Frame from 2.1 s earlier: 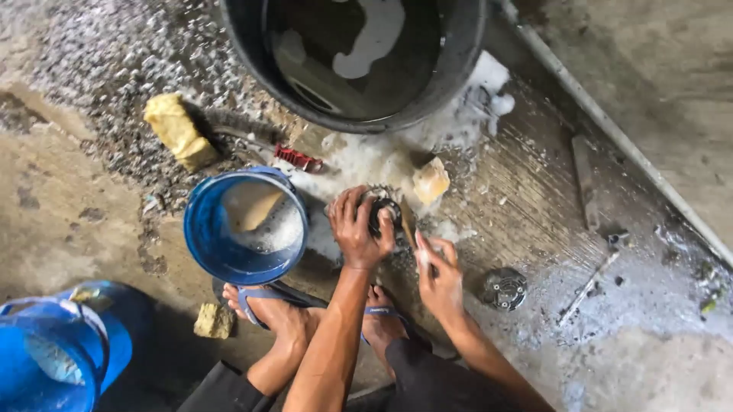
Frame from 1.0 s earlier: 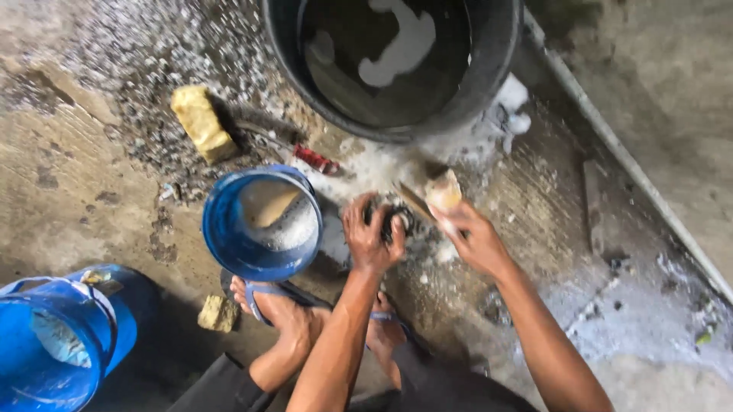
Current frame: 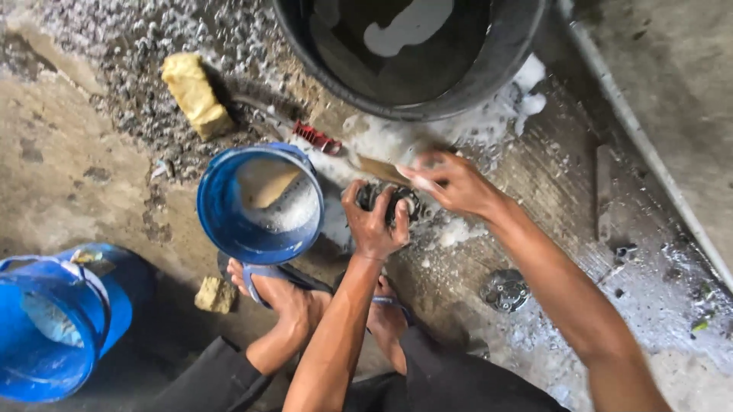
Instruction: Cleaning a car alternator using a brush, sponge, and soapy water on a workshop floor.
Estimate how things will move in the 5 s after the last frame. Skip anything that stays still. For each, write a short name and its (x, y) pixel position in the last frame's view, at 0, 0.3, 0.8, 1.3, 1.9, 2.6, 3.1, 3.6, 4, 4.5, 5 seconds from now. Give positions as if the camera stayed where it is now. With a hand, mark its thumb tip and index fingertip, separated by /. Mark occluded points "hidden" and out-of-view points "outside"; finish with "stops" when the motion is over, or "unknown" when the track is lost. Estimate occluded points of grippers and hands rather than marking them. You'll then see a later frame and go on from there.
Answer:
wooden scrub brush: (392, 173) (397, 167) (395, 175) (425, 181) (397, 166) (452, 211) (439, 178) (435, 213) (442, 213) (301, 220) (318, 192)
car alternator: (391, 200) (392, 202) (394, 204) (392, 200) (393, 204) (397, 205) (394, 205) (400, 208) (405, 210) (402, 201) (402, 201)
small blue bucket: (261, 204) (261, 204) (261, 204) (261, 204) (261, 204) (261, 204) (261, 204) (261, 204) (261, 204) (257, 194) (285, 210)
left hand: (402, 203)/(395, 190) (402, 203)/(395, 191) (398, 205)/(388, 199) (395, 202)/(389, 202) (395, 206)/(390, 209) (399, 204)/(390, 201) (343, 198)/(355, 197) (374, 167)/(382, 169) (385, 184)/(377, 166) (285, 236)/(244, 246) (321, 246)/(266, 252)
right hand: (419, 184)/(407, 176) (420, 179)/(410, 168) (426, 186)/(414, 176) (456, 194)/(446, 183) (423, 178)/(413, 168) (472, 228)/(466, 215) (431, 206)/(426, 215) (413, 244)/(407, 252) (417, 241)/(421, 247) (354, 261)/(333, 238) (345, 216)/(342, 199)

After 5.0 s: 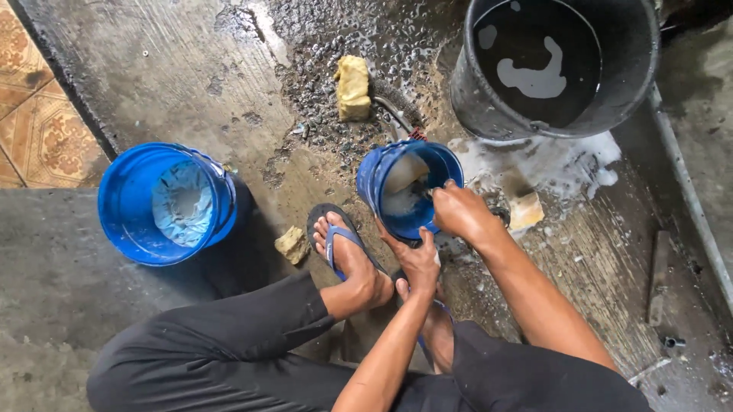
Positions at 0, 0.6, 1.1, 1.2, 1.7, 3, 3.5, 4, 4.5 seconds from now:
wooden scrub brush: (427, 192) (422, 217) (554, 233) (552, 231) (518, 243) (516, 205) (510, 254) (515, 241) (515, 231)
small blue bucket: (410, 188) (418, 190) (376, 166) (381, 159) stops
left hand: (424, 228)/(380, 216) (431, 229)/(387, 224) (367, 207)/(336, 199) (377, 233)/(362, 224) (491, 182)/(487, 173) (493, 183)/(487, 177) (491, 187)/(489, 183) (489, 190)/(492, 184) (494, 184)/(500, 179)
right hand: (442, 218)/(442, 206) (438, 223)/(431, 226) (575, 253)/(542, 275) (563, 268)/(552, 263) (518, 262)/(519, 247) (522, 222)/(522, 206) (513, 285)/(519, 269) (512, 268)/(511, 258) (516, 256)/(516, 243)

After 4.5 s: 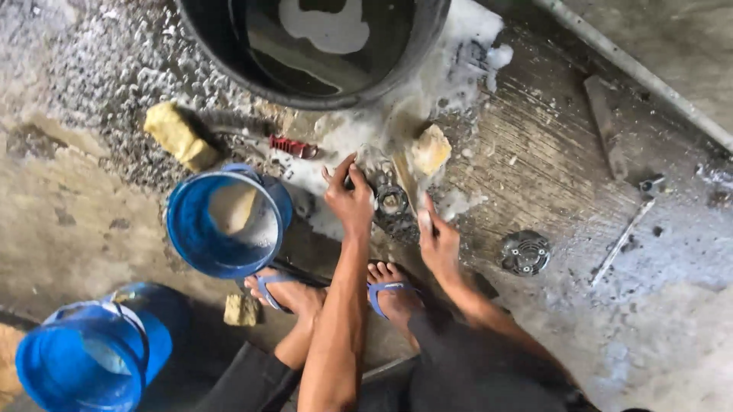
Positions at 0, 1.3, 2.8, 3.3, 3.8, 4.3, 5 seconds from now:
wooden scrub brush: (410, 190) (385, 134) (369, 147) (244, 207) (280, 200) (286, 231) (295, 195)
car alternator: (385, 195) (387, 189) (345, 205) (302, 256) hidden hidden hidden
small blue bucket: (227, 222) (227, 222) (227, 222) (220, 218) (256, 213) (261, 215) (256, 223)
left hand: (352, 166)/(357, 155) (378, 234)/(380, 221) (363, 215)/(326, 205) (239, 255)/(222, 266) (293, 237)/(261, 246) (299, 231)/(260, 247) (297, 248)/(241, 263)
right hand: (422, 217)/(419, 200) (405, 164)/(412, 149) (389, 185)/(392, 168) (312, 237)/(277, 212) (303, 215)/(307, 204) (304, 239)/(314, 231) (322, 211)/(320, 203)

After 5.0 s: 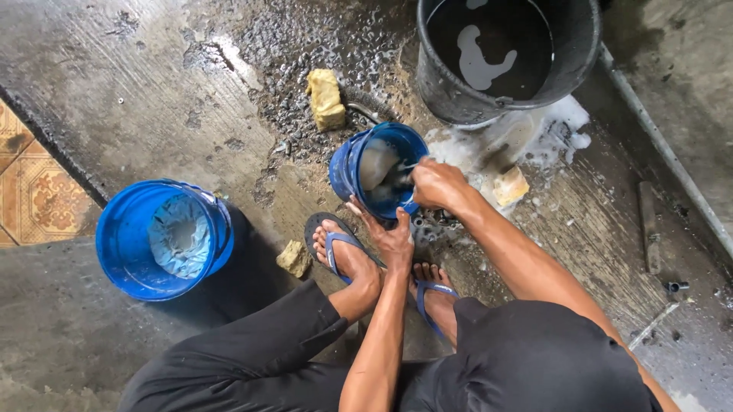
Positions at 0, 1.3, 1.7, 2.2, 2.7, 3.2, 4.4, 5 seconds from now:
wooden scrub brush: (404, 172) (490, 211) (467, 212) (464, 198) (475, 216) (473, 203) (457, 187) (465, 203)
car alternator: hidden (458, 185) (455, 175) (446, 187) (450, 191) (450, 186) (443, 180) (444, 185)
small blue bucket: (381, 171) (337, 144) stops
left hand: (399, 207)/(352, 197) (435, 182)/(427, 173) (428, 174)/(434, 164) (436, 182)/(440, 177) (434, 179)/(441, 175) (432, 183)/(429, 174) (424, 181)/(423, 175) (425, 185)/(423, 181)
right hand: (422, 192)/(418, 188) (500, 245)/(499, 225) (475, 236)/(475, 225) (476, 225)/(478, 209) (484, 242)/(489, 223) (491, 229)/(488, 213) (475, 208)/(466, 215) (481, 223)/(483, 221)

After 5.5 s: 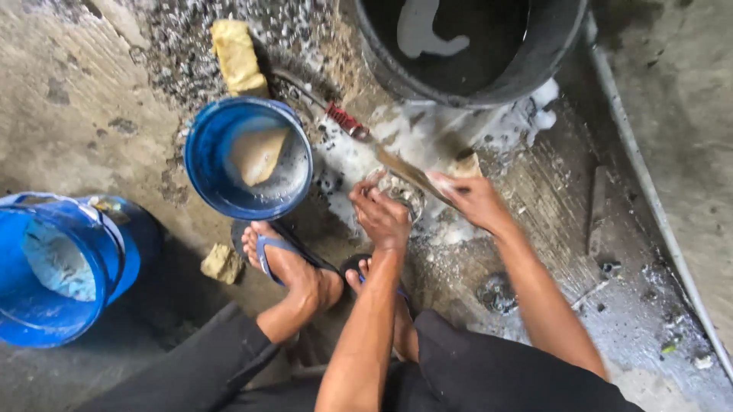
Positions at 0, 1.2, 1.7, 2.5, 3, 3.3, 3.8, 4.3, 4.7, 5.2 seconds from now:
wooden scrub brush: (410, 174) (448, 195) (431, 180) (415, 156) (433, 186) (436, 179) (430, 197) (422, 180) (430, 179) (438, 195)
car alternator: (396, 198) (392, 198) (398, 195) (401, 192) (403, 197) (403, 197) (402, 196) (407, 194) (415, 193) (406, 189)
left hand: (369, 188)/(365, 176) (370, 188)/(371, 181) (378, 183)/(380, 177) (378, 185)/(379, 176) (376, 185)/(376, 177) (372, 184)/(375, 177) (372, 185)/(373, 179) (371, 166)/(371, 161) (370, 163)/(369, 152) (369, 163)/(364, 156)
right hand: (447, 192)/(441, 187) (467, 207)/(466, 200) (446, 199)/(448, 188) (430, 182)/(432, 166) (457, 204)/(456, 204) (472, 192)/(467, 187) (441, 214)/(439, 206) (437, 200)/(431, 188) (454, 196)/(446, 185) (465, 212)/(461, 201)

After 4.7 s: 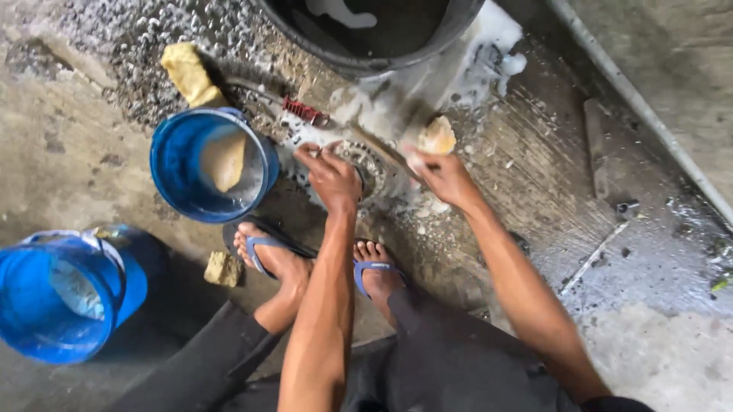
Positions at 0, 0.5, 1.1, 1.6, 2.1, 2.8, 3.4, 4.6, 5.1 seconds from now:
wooden scrub brush: (389, 156) (404, 170) (390, 145) (427, 170) (250, 169) (270, 190) (393, 118) (377, 157) (394, 180)
car alternator: (355, 172) (348, 170) (345, 164) (345, 179) (340, 177) (334, 175) (334, 175) (348, 179) (350, 177)
small blue bucket: (213, 165) (213, 165) (213, 165) (213, 165) (215, 166) (264, 162) (210, 158) stops
left hand: (320, 153)/(316, 143) (320, 153)/(315, 147) (317, 144)/(314, 139) (329, 152)/(319, 157) (237, 199)/(222, 227) (307, 198)/(289, 201) (305, 198)/(320, 199) (349, 166)/(346, 144) (350, 165)/(347, 143)
right hand: (416, 168)/(407, 159) (433, 182)/(427, 172) (407, 168)/(405, 156) (432, 198)/(438, 176) (291, 187)/(282, 178) (289, 199)/(298, 204) (395, 158)/(411, 156) (394, 179)/(384, 157) (404, 205)/(403, 185)

